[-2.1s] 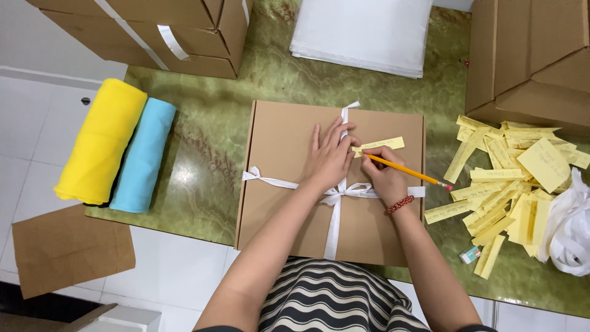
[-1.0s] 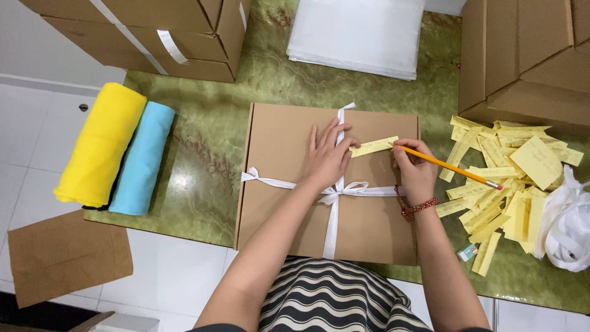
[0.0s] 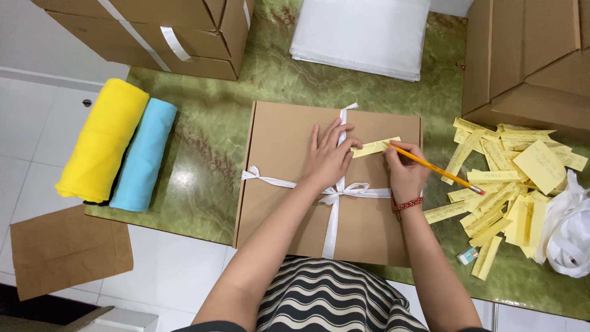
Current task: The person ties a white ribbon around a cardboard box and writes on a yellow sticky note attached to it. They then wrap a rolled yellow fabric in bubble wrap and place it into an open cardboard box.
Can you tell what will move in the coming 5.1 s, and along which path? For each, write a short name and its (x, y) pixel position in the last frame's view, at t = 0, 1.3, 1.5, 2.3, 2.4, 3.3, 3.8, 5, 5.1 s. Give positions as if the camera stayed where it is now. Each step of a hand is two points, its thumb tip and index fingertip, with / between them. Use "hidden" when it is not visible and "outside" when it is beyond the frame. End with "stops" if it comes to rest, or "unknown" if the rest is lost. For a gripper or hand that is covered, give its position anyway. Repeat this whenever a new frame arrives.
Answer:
orange pencil: (433, 168) (427, 168) (417, 166) (417, 166) (420, 165) (421, 165) stops
right hand: (389, 148)/(389, 144) (380, 149)/(381, 146) (373, 155)/(371, 150) (373, 155)/(372, 151) (375, 155)/(374, 151) (377, 155)/(376, 151) (380, 155)/(379, 151) stops

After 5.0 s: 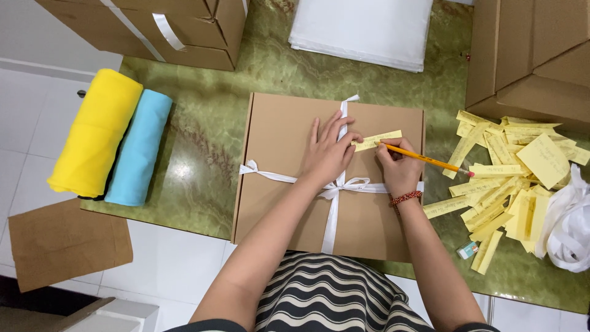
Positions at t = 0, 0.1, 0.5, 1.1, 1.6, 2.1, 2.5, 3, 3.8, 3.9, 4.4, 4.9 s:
orange pencil: (425, 159) (427, 159) (439, 153) (432, 155) (434, 156) (436, 156) (436, 157) (439, 156) (444, 157) (442, 156) (446, 156) (484, 146)
right hand: (381, 146)/(381, 143) (382, 145)/(382, 142) (391, 145)/(391, 141) (387, 145)/(387, 140) (389, 144)/(389, 141) (391, 145)/(390, 140) (390, 145)/(391, 139) (393, 145)/(393, 140) (397, 144)/(397, 140) (396, 144)/(397, 140) (400, 142)/(400, 138) (434, 134)/(427, 134)

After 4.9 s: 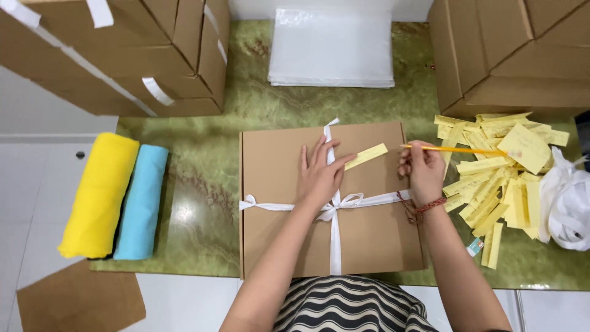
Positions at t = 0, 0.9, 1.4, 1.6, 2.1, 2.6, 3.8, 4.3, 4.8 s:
orange pencil: (454, 149) (450, 156) (444, 164) stops
yellow sticky note strip: (366, 156) (366, 162) (358, 163) (365, 162) (369, 170) (375, 171) outside stops
cardboard box tied with white ribbon: (329, 200) (329, 200) (329, 200) (329, 200) (329, 200) (329, 200) (330, 195) (331, 188) (372, 62)
left hand: (342, 169)/(354, 158) (343, 170)/(339, 167) (340, 169)/(336, 164) (342, 182)/(334, 157) (337, 182)/(325, 168) (335, 174)/(329, 175) (232, 183)/(230, 181) (233, 178)/(243, 188) (196, 101)/(209, 97)
right hand: (414, 143)/(407, 144) (406, 158)/(409, 158) (375, 157)/(381, 154) (387, 156)/(390, 149) (392, 163)/(392, 156) (398, 164)/(395, 158) (414, 210)/(410, 208) (415, 212)/(411, 210) (518, 104)/(502, 110)

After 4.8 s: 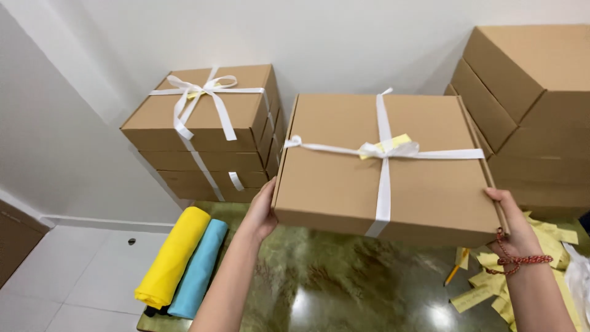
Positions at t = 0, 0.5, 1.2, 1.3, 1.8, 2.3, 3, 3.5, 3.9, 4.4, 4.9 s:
cardboard box tied with white ribbon: (385, 164) (299, 90) (199, 78) (199, 80) (200, 81) (202, 103) stops
left hand: (278, 178)/(284, 177) (173, 135)/(176, 128) (112, 117)/(113, 121) (112, 119)/(112, 123) (110, 117)/(116, 121) (148, 141)/(139, 142) (293, 222)/(293, 219) (315, 221)/(312, 216) (318, 216)/(315, 211) (315, 189)/(305, 182) (309, 179)/(304, 178)
right hand: (487, 189)/(481, 195) (382, 99)/(373, 99) (239, 73)/(250, 83) (239, 76)/(251, 85) (239, 73)/(249, 81) (239, 121)/(247, 121) (383, 232)/(389, 221) (406, 190)/(409, 189) (401, 181)/(406, 182) (400, 184)/(406, 178) (396, 179)/(401, 177)

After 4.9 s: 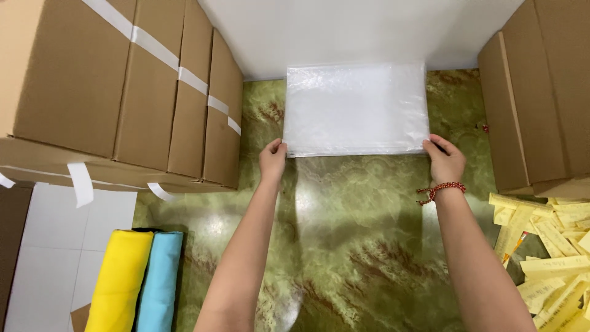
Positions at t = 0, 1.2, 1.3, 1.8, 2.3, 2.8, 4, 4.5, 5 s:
clear plastic bag: (356, 109) (358, 195) (359, 208) (354, 250) (348, 201) (338, 206) (347, 225) (348, 230) (334, 227)
left hand: (286, 144)/(280, 139) (288, 232)/(279, 225) (289, 238)/(279, 223) (296, 255)/(310, 244) (253, 134)/(272, 121) (271, 145)/(256, 126) (302, 297)/(303, 296) (297, 299)/(298, 300) (280, 299)/(269, 294)
right hand: (419, 143)/(429, 136) (441, 220)/(446, 212) (443, 233)/(448, 223) (458, 267)/(436, 263) (417, 264)/(420, 257) (435, 264)/(431, 257) (302, 316)/(303, 309) (319, 309)/(321, 299) (417, 287)/(418, 280)

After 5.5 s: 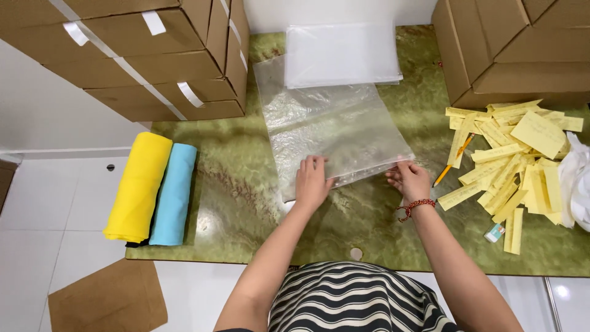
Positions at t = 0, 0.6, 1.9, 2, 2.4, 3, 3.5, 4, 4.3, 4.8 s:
clear plastic bag: (332, 124) (327, 135) (294, 133) (294, 133) (294, 133) (294, 133) (294, 133) (298, 127) (294, 126) (289, 130)
rolled yellow fabric: (138, 187) (138, 187) (142, 181) (144, 184) (153, 182) (286, 164) (364, 187) (354, 192) (342, 211) (346, 213)
left hand: (333, 180)/(325, 163) (323, 167)/(312, 176) (145, 187)/(115, 176) (142, 188)/(114, 187) (149, 198)/(125, 193) (283, 179)/(268, 167) (292, 205)/(288, 180) (280, 190)/(283, 189) (275, 188)/(281, 170) (278, 182)/(283, 157)
right hand: (397, 160)/(397, 164) (314, 169)/(314, 147) (301, 192)/(302, 170) (301, 193)/(302, 170) (260, 203)/(264, 208) (303, 139)/(271, 149) (342, 185)/(353, 170) (341, 196)/(343, 175) (327, 216)/(323, 194) (323, 212)/(323, 202)

